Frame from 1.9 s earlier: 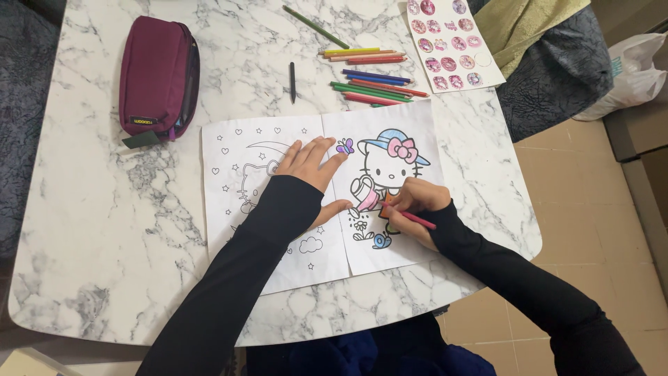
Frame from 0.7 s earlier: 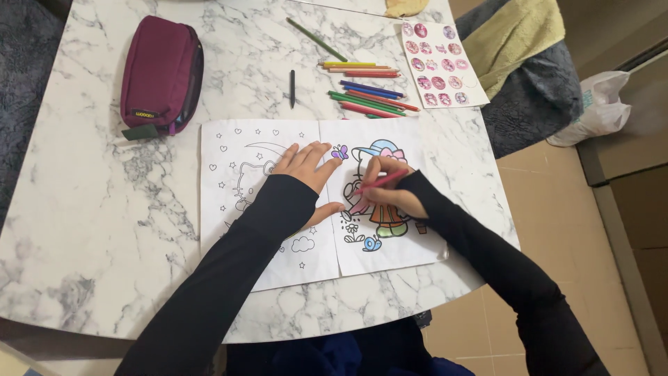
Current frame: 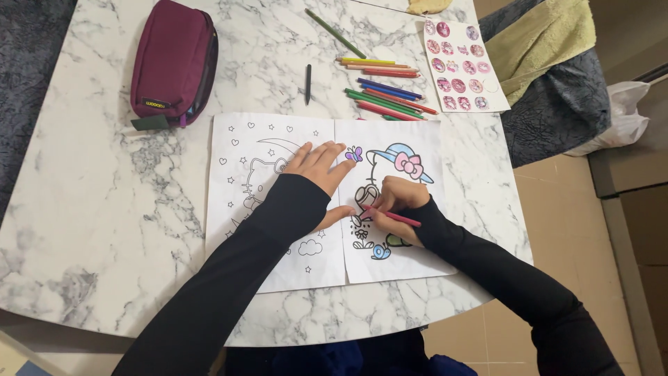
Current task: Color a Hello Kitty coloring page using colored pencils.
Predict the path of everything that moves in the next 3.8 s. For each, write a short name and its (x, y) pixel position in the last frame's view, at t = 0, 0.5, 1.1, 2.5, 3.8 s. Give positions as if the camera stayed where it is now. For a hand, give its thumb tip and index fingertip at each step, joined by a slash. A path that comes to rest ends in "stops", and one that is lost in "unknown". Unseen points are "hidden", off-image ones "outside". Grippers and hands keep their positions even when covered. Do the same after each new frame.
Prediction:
pink colored pencil: (394, 216) (392, 217) (396, 210) (391, 181) (394, 182)
right hand: (371, 213)/(384, 215) (372, 211)/(385, 214) (377, 203)/(389, 207) (375, 197)/(382, 192) (373, 199)/(380, 197)

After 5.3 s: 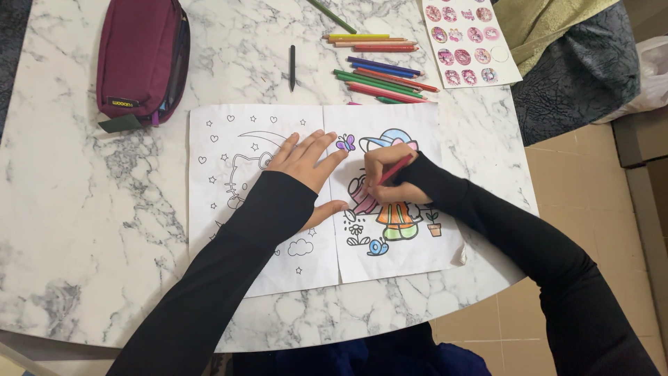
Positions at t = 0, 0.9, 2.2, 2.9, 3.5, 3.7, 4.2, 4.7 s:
pink colored pencil: (389, 173) (389, 171) (395, 171) (396, 168) (397, 165) (397, 166) (401, 166) (442, 105)
right hand: (367, 192)/(373, 190) (368, 188)/(376, 186) (369, 187)/(378, 187) (373, 183)/(381, 185) (373, 182)/(380, 181) (372, 181)/(379, 179) (374, 177)/(381, 177) (431, 100)/(417, 111)

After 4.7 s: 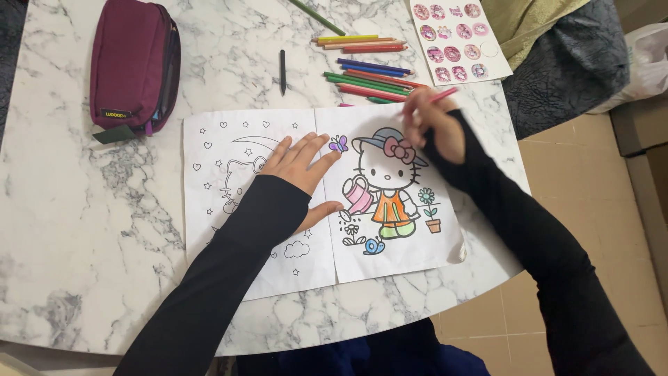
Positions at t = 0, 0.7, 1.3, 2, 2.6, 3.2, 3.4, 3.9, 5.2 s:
pink colored pencil: (430, 101) (382, 183) (385, 197) stops
right hand: (419, 96)/(407, 108) (367, 190)/(373, 186) (366, 199)/(374, 198) (367, 197)/(372, 194) (366, 201)/(372, 198) (367, 192)/(372, 190) (368, 189)/(372, 189) (365, 200)/(371, 200) (365, 199)/(370, 196)

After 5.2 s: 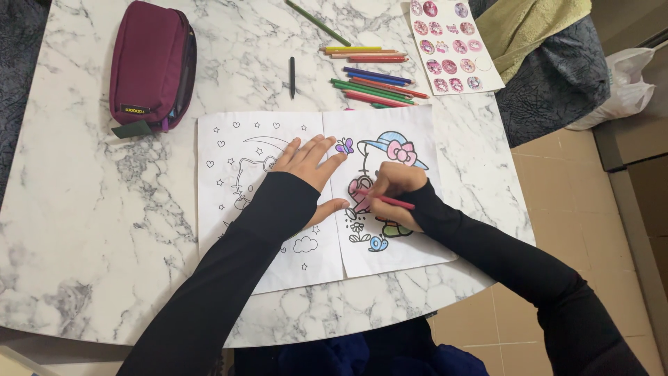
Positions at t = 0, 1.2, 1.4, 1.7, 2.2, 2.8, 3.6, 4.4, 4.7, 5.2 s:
pink colored pencil: (386, 198) (402, 173) (400, 166) (401, 167) (401, 167) (400, 169) (403, 171) (411, 174) (379, 191) (376, 190)
right hand: (370, 200)/(375, 197) (377, 180)/(377, 177) (381, 177)/(382, 171) (381, 176)/(383, 173) (381, 178)/(383, 177) (381, 177)/(384, 177) (382, 177)/(385, 176) (389, 189)/(387, 188) (363, 203)/(365, 201) (359, 205)/(364, 202)

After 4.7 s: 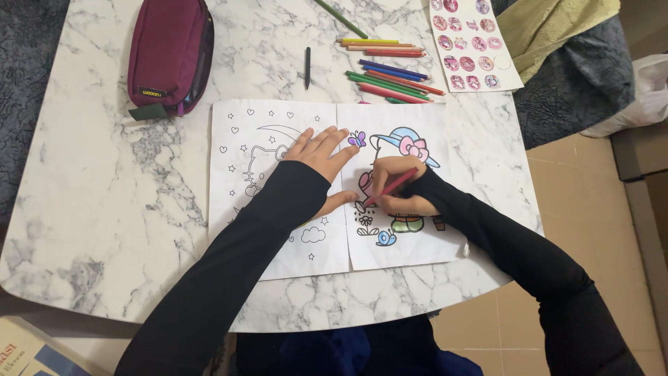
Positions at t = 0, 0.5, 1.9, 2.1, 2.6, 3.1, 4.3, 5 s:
pink colored pencil: (391, 187) (388, 185) (393, 187) (393, 187) (391, 186) (390, 185) (403, 56) (403, 56)
blue colored pencil: (392, 72) (392, 72) (392, 72) (392, 72) (392, 72) (392, 72) (392, 72) (439, 16)
left hand: (358, 198)/(359, 149) (357, 198)/(358, 151) (358, 194)/(359, 151) (358, 194)/(359, 151) (358, 195)/(359, 151) (358, 194)/(361, 149) (359, 185)/(361, 143) (358, 180)/(359, 140)
right hand: (375, 198)/(377, 196) (370, 199)/(375, 197) (376, 200)/(380, 198) (374, 201)/(381, 200) (372, 199)/(378, 196) (372, 198)/(374, 193) (411, 76)/(407, 70) (428, 45)/(427, 46)

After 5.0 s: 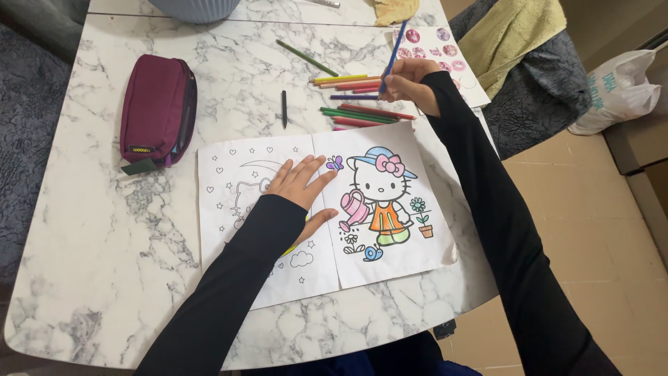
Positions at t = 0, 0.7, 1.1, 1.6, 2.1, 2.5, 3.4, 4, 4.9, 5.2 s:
blue colored pencil: (392, 59) (386, 219) (385, 231) (387, 228) (385, 228) (387, 228) (388, 227) (389, 225) (389, 224) (387, 235)
left hand: (336, 210)/(334, 173) (339, 221)/(333, 176) stops
right hand: (390, 82)/(389, 82) (361, 238)/(363, 231) (358, 240)/(363, 235) (358, 239)/(365, 238) (356, 241)/(363, 242) (358, 242)/(365, 241) (359, 239)/(369, 237) (362, 241)/(371, 240) (359, 240)/(368, 239) (353, 249)/(363, 249)

